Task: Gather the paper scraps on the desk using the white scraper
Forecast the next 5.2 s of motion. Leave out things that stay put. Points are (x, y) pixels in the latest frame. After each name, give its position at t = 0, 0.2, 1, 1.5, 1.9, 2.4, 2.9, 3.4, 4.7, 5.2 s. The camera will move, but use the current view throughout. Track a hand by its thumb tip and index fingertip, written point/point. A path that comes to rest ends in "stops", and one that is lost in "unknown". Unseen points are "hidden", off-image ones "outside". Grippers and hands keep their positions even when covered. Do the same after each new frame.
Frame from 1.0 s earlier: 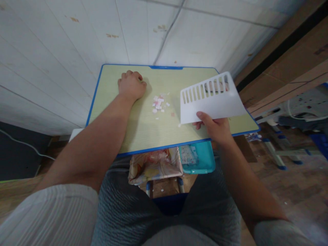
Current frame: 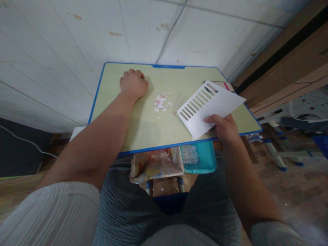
white slotted scraper: (209, 109) (211, 107) (207, 93) (200, 104) (203, 89) (193, 97) (187, 112) (176, 116) (186, 72) (204, 65)
right hand: (204, 118)/(207, 115) (203, 117)/(206, 114) (190, 103)/(196, 107) (187, 115)/(195, 121) (198, 98)/(201, 90) (194, 105)/(193, 99) (189, 120)/(185, 111) (183, 125)/(174, 117) (182, 81)/(184, 79) (194, 83)/(198, 86)

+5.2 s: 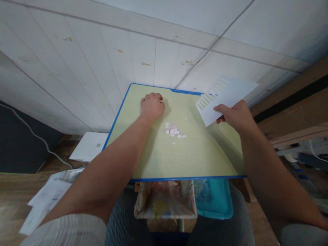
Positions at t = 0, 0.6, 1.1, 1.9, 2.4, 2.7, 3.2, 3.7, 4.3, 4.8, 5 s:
white slotted scraper: (224, 97) (200, 113) (222, 115) (225, 129) (226, 129) (226, 130) (229, 132) (225, 131) (221, 133) (241, 143) (229, 139)
left hand: (158, 103)/(164, 101) (150, 94)/(155, 88) (154, 95)/(158, 90) (157, 95)/(158, 93) (157, 94)/(158, 93) stops
right hand: (212, 111)/(216, 114) (190, 122)/(193, 124) (204, 122)/(209, 124) (206, 135)/(206, 144) (207, 133)/(208, 141) (206, 135)/(207, 142) (209, 138)/(210, 144) (206, 139)/(208, 147) (204, 142)/(208, 153) (221, 150)/(229, 158) (212, 148)/(215, 162)

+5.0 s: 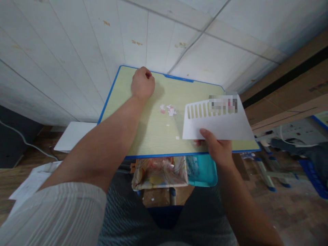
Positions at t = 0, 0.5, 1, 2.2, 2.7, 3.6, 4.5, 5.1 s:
white slotted scraper: (216, 119) (232, 128) (225, 128) (230, 126) (200, 108) (189, 127) (210, 94) (202, 84)
left hand: (150, 78)/(151, 78) (149, 79)/(151, 79) (148, 87)/(151, 86) (146, 104)/(143, 98) (148, 105)/(145, 101) (149, 106)/(146, 100) (142, 92)/(143, 88) (145, 87)/(149, 84)
right hand: (201, 128)/(204, 141) (215, 134)/(219, 137) (213, 134)/(215, 141) (219, 133)/(220, 131) (200, 117)/(199, 110) (192, 136)/(187, 132) (205, 99)/(207, 101) (181, 97)/(189, 111)

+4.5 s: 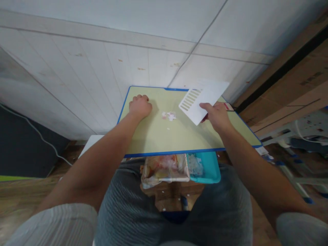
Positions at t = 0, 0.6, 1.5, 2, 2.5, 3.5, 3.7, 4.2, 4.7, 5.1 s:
white slotted scraper: (202, 99) (193, 92) (190, 99) (192, 97) (194, 97) (189, 104) (190, 97) (191, 97) (192, 102) (187, 100)
white and pink paper scraps: (169, 116) (169, 116) (166, 120) (166, 120) (167, 120) (167, 123) (166, 120) (166, 120) (169, 125) (168, 127)
left hand: (147, 104)/(148, 101) (150, 100)/(152, 97) stops
right hand: (197, 103)/(201, 105) (178, 105)/(186, 115) (175, 114)/(186, 122) (177, 113)/(189, 122) (178, 113)/(190, 120) (177, 120)/(188, 126) (176, 114)/(188, 122) (176, 112)/(187, 121) (178, 118)/(189, 124) (174, 118)/(185, 124)

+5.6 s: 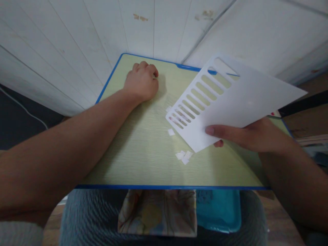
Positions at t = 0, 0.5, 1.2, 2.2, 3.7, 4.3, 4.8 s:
white slotted scraper: (229, 103) (233, 93) (233, 86) (219, 101) (241, 85) (221, 103) (222, 97)
white and pink paper scraps: (179, 142) (178, 134) (177, 135) (179, 145) (181, 134) (184, 157) (180, 137)
right hand: (198, 133)/(216, 140) (201, 123)/(217, 130) (191, 116)/(208, 132) (187, 132)/(205, 142) (201, 115)/(217, 126) (187, 136)/(204, 145) (194, 119)/(210, 124)

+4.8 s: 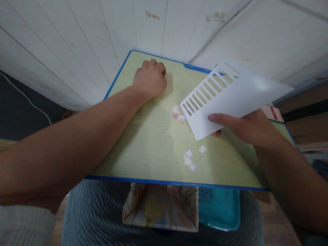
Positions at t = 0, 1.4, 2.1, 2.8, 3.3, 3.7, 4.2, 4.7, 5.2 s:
white slotted scraper: (230, 98) (256, 115) (238, 134) (219, 165) (268, 149) (243, 151) outside (286, 128) (240, 137)
white and pink paper scraps: (186, 135) (186, 135) (188, 131) (185, 133) (185, 111) stops
left hand: (163, 81)/(169, 76) (164, 76)/(167, 74) (163, 76)/(166, 72) (164, 75)/(167, 71) (171, 74)/(167, 72) (169, 78)/(169, 73) (177, 74)/(168, 71) (171, 78)/(168, 73) (174, 74)/(165, 72)
right hand: (201, 118)/(215, 124) (221, 123)/(229, 135) (222, 149)/(224, 136) (206, 175)/(207, 180) (230, 162)/(230, 151) (234, 154)/(227, 140) outside/(257, 203) (248, 143)/(260, 138) (234, 156)/(230, 132)

